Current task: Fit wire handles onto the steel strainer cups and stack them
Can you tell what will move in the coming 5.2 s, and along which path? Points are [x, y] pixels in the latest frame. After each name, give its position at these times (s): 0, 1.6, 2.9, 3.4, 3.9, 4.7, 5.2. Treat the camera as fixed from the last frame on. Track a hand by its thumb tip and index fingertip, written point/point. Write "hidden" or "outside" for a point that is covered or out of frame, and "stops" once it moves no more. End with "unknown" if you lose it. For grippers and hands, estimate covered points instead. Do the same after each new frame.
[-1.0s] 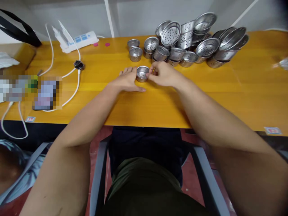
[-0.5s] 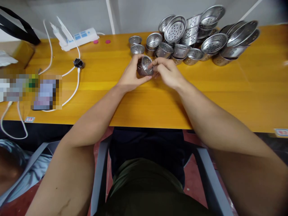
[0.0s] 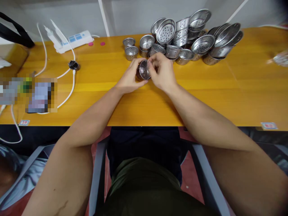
small steel strainer cup: [144, 70] [148, 66] [111, 59] [108, 56] [113, 56] stops
small steel strainer cup: [173, 52] [173, 52] [173, 52] [174, 49] [143, 57] [149, 68] [146, 68]
curved wire handle: [148, 67] [156, 69] hidden hidden [208, 78] stops
left hand: [150, 82]/[148, 61] [144, 80]/[141, 56] [116, 61]/[105, 58] [106, 59]/[101, 52] [143, 77]/[137, 47] [151, 84]/[149, 58] [149, 81]/[146, 58]
right hand: [139, 65]/[143, 63] [148, 50]/[152, 56] unknown

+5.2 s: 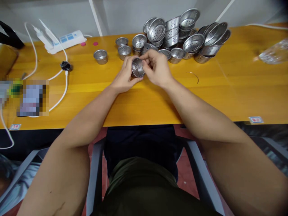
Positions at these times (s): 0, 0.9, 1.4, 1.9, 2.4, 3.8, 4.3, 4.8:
small steel strainer cup: [138, 68] [105, 50] [98, 52] [95, 51] [92, 50] [92, 53] stops
small steel strainer cup: [165, 55] [165, 55] [165, 55] [165, 55] [161, 58] [142, 70] [141, 71] [129, 58]
curved wire handle: [141, 65] [178, 68] [182, 70] [186, 77] stops
curved wire handle: hidden hidden hidden hidden hidden hidden [145, 66] [154, 59]
left hand: [142, 81]/[138, 58] [113, 58]/[100, 45] [95, 55]/[94, 51] unknown
right hand: [133, 65]/[137, 62] [177, 66]/[175, 68] [179, 68]/[178, 68] [171, 60]/[171, 62] [166, 62]/[165, 59] [135, 72]/[144, 62] [136, 66]/[140, 63] [156, 47]/[157, 45]

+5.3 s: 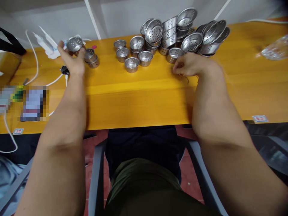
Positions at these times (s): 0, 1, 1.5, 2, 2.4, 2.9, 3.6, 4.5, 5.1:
small steel strainer cup: [75, 45] [90, 51] stops
small steel strainer cup: [132, 65] [132, 65] [138, 69] [137, 68] [138, 71] [136, 68] [74, 41] [84, 44] [85, 43]
curved wire handle: hidden hidden hidden hidden hidden [141, 68] [172, 74] hidden hidden
left hand: [109, 56]/[93, 47] [133, 83]/[130, 71] [141, 82]/[136, 49] [140, 81]/[139, 60] [142, 84]/[141, 62] [138, 83]/[135, 60] [75, 55]/[57, 39] [91, 53]/[82, 43] [108, 53]/[88, 26]
right hand: [177, 72]/[175, 74] [163, 64]/[161, 66] [132, 73]/[139, 66] [132, 83]/[135, 78] [131, 75]/[143, 77] [134, 66]/[146, 71] [170, 80]/[172, 77] [151, 70]/[153, 72] [146, 70]/[148, 67]

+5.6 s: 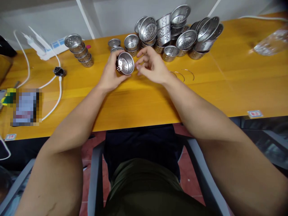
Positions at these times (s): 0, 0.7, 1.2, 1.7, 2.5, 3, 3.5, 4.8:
small steel strainer cup: [125, 64] [130, 67] [132, 72] [128, 67] [68, 36] [70, 36] [73, 36] [73, 36]
small steel strainer cup: [117, 51] [117, 51] [117, 51] [117, 51] [117, 51] [117, 51] [119, 54] [138, 71]
curved wire handle: hidden [133, 65] [134, 67] [139, 62] [147, 72] hidden hidden hidden
left hand: [133, 77]/[126, 52] [135, 82]/[131, 59] [135, 86]/[136, 64] [131, 81]/[130, 63] [74, 40]/[54, 33] unknown
right hand: [126, 73]/[134, 63] [128, 71]/[132, 64] [126, 65]/[131, 64] [130, 55]/[138, 58] [139, 72]/[145, 71] [160, 67]/[155, 68] [170, 66]/[166, 64] [136, 71]/[141, 64]

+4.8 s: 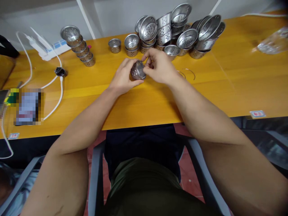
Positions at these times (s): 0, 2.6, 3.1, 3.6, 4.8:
small steel strainer cup: [138, 70] [64, 27] stops
small steel strainer cup: [131, 42] [131, 42] [131, 42] [131, 48] [136, 71]
small steel strainer cup: [131, 52] [131, 52] [131, 52] [133, 59] [129, 59]
curved wire handle: [141, 66] [155, 69] hidden hidden hidden
left hand: [140, 83]/[140, 64] [91, 44]/[79, 15] [139, 68]/[141, 44] [135, 62]/[133, 56] [139, 86]/[137, 60]
right hand: [136, 71]/[141, 64] [155, 70]/[152, 69] [154, 67]/[152, 68] [150, 67]/[152, 68] [131, 72]/[136, 69]

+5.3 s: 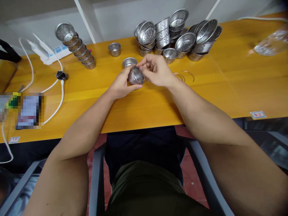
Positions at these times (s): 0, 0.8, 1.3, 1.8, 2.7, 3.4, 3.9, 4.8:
small steel strainer cup: [136, 76] [129, 70] [100, 68] [100, 64] [101, 60] stops
small steel strainer cup: [130, 63] [130, 63] [130, 63] [130, 63] [127, 74] [133, 74] [135, 73] [131, 71]
curved wire handle: [138, 72] [141, 71] [161, 63] [164, 66] [168, 71] [168, 71] [168, 71] hidden
left hand: [140, 90]/[137, 65] [137, 84]/[131, 65] [110, 66]/[99, 67] [104, 68]/[93, 66] [132, 85]/[124, 62] [138, 85]/[135, 66] [140, 85]/[135, 65] [137, 82]/[131, 66]
right hand: [131, 69]/[138, 68] [142, 54]/[141, 60] [163, 64]/[161, 65] unknown

